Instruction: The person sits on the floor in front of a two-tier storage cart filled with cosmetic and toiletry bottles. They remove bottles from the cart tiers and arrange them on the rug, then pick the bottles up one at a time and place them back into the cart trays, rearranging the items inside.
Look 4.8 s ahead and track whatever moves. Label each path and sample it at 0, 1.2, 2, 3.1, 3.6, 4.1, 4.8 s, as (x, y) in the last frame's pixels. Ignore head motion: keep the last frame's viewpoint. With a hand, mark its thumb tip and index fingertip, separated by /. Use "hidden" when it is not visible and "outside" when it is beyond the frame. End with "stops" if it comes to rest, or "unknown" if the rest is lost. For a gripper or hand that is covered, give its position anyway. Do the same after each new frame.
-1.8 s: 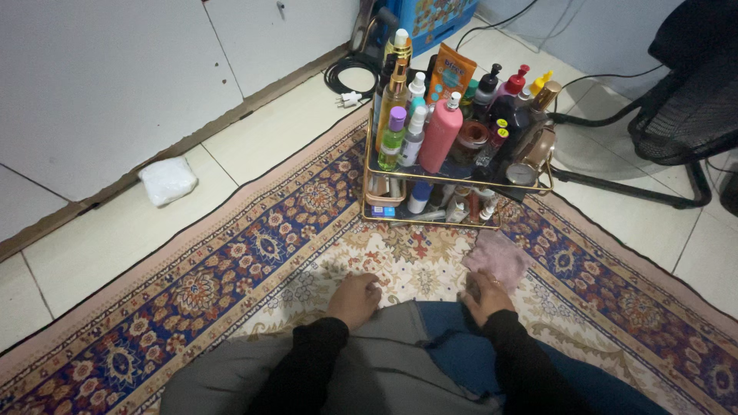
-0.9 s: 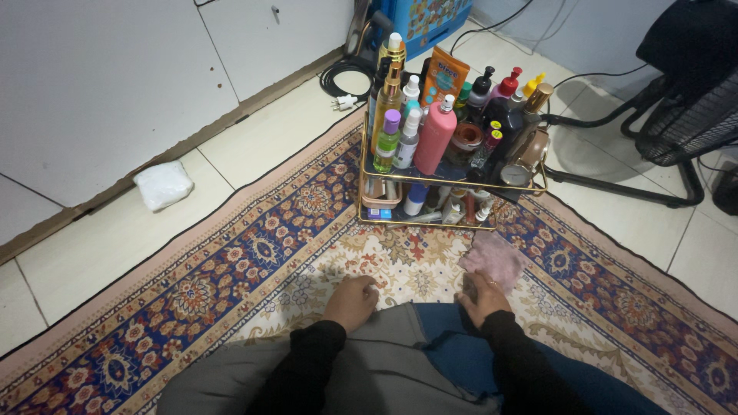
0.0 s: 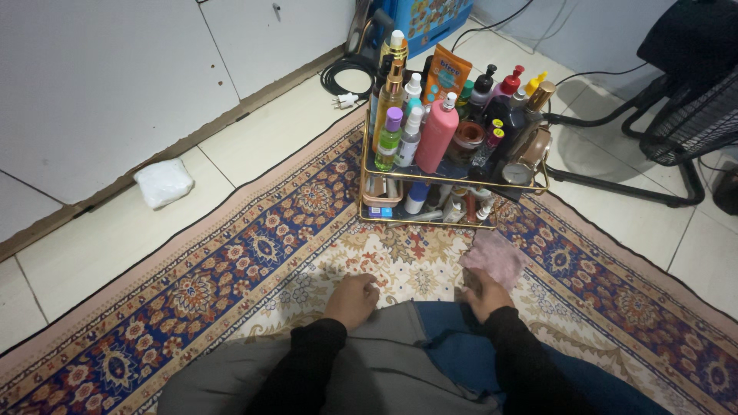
brown glass perfume bottle with round jar: (527, 153) (532, 147) (635, 158) (549, 213) stops
left hand: (375, 291)/(373, 282) (372, 281)/(373, 275) (382, 273)/(384, 271) (567, 276)/(566, 281) (607, 325)/(600, 327) (500, 264)/(502, 270) (408, 199)/(414, 202)
right hand: (467, 292)/(472, 271) (517, 153)/(559, 132) (634, 160)/(644, 159) (539, 214)/(568, 213) (577, 181)/(586, 177) (500, 134)/(505, 136) (439, 130)/(461, 105)

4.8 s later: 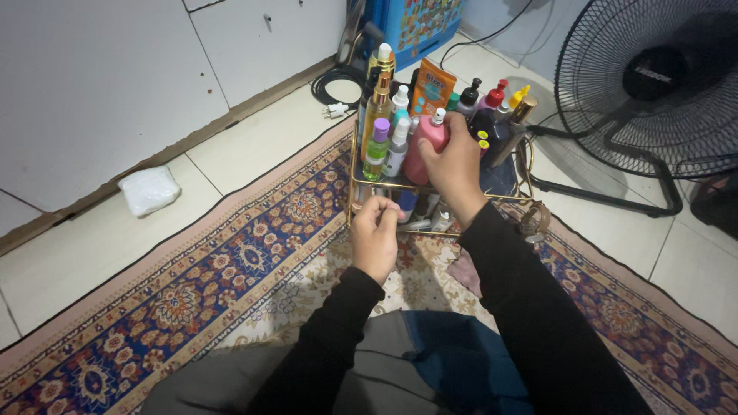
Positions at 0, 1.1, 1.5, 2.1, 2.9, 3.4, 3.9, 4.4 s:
pink spray bottle: (424, 148) (593, 239) (566, 248) (566, 251) (574, 247) stops
small black jar: (462, 181) (462, 181) (462, 181) (462, 181) (473, 181) (556, 227) (531, 262) (526, 265)
left hand: (393, 208)/(398, 211) (442, 222)/(446, 228) (452, 226)/(455, 233) (440, 226)/(447, 234) (438, 248)/(444, 252) (441, 255)/(446, 262) (431, 255)/(437, 263) (424, 245)/(425, 250)
right hand: (423, 140)/(444, 117) (597, 228)/(619, 221) (568, 242)/(591, 237) (578, 246)/(606, 236) (463, 178)/(473, 177) (559, 230)/(559, 225) (532, 266)/(536, 257) (531, 262)/(534, 262)

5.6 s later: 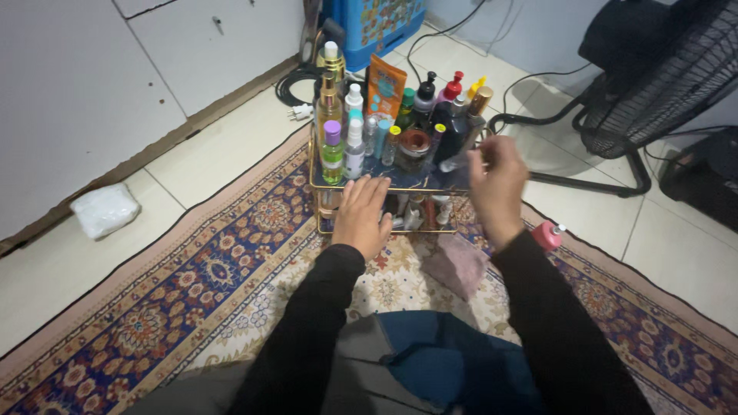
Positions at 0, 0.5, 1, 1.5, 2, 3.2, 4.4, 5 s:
yellow-capped clear vial: (459, 161) (615, 230) (550, 259) (546, 261) (553, 262) stops
glass jar with reddish-brown rim: (413, 148) (413, 148) (413, 148) (413, 148) (413, 148) (570, 180) (572, 271) (572, 271)
right hand: (471, 152)/(483, 149) (629, 227)/(644, 226) (557, 252)/(562, 249) (557, 257)/(569, 243) (451, 182)/(461, 152) (575, 184)/(591, 192) (591, 244)/(616, 230) (469, 145)/(494, 104)

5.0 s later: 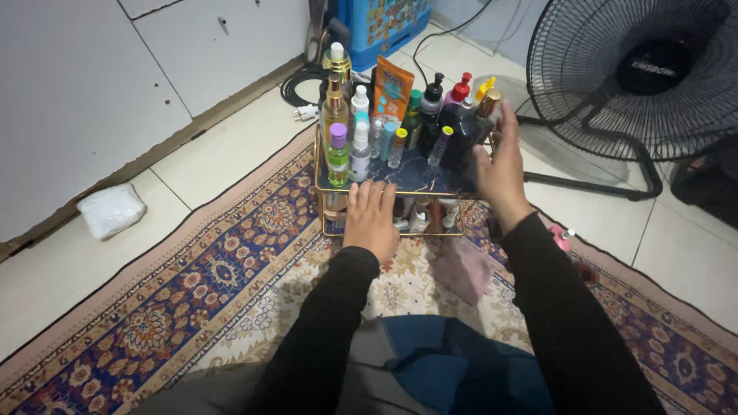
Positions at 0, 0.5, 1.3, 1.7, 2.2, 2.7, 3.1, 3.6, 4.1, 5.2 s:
tall gold-capped perfume bottle: (482, 120) (484, 123) (599, 191) (548, 202) (538, 218) (541, 217) stops
dark navy perfume bottle: (460, 133) (460, 133) (460, 133) (460, 133) (460, 133) (460, 133) (456, 139) (473, 142) (621, 176) (575, 236)
right hand: (480, 146)/(507, 106) (478, 129)/(493, 120) (608, 188)/(622, 182) (549, 196)/(566, 190) (540, 215)/(556, 216) (518, 145)/(529, 129) (451, 109)/(471, 94) (489, 114)/(505, 115) (655, 161)/(664, 162) (575, 226)/(586, 223)

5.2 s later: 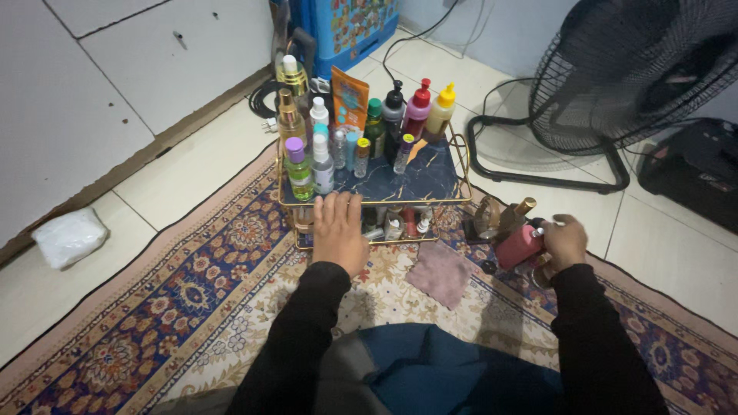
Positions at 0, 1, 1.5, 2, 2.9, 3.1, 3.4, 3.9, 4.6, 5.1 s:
pair of yellow-capped vials: (404, 153) (385, 158) (371, 158) (383, 167) (420, 159) (482, 184) (499, 237) (480, 243) stops
right hand: (546, 222)/(556, 217) (362, 166)/(389, 139) (350, 170)/(371, 141) (389, 168)/(390, 156) (423, 150)/(438, 139) (485, 181)/(497, 172) (502, 234)/(511, 222) (475, 245)/(480, 232) (480, 230)/(488, 220) (393, 182)/(399, 165)

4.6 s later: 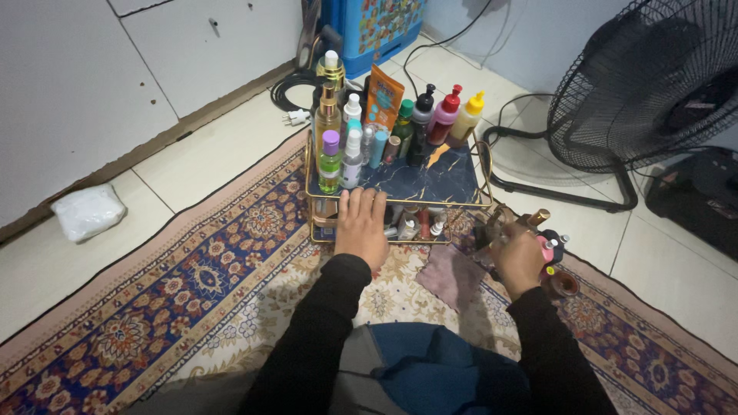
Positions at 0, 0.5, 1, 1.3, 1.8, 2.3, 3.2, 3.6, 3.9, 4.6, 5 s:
bunch of small blue, clear and pink tubes: (378, 148) (378, 148) (378, 148) (377, 144) (373, 144) (373, 147) (413, 151) (533, 220) (536, 276) (521, 287) (520, 286)
right hand: (496, 236)/(504, 227) (418, 181)/(426, 165) (378, 161)/(391, 142) (378, 158)/(389, 137) (365, 148)/(371, 127) (369, 144)/(363, 123) (426, 141)/(429, 129) (550, 215)/(557, 206) (552, 278)/(549, 261) (519, 297)/(524, 277) (520, 293)/(528, 274)

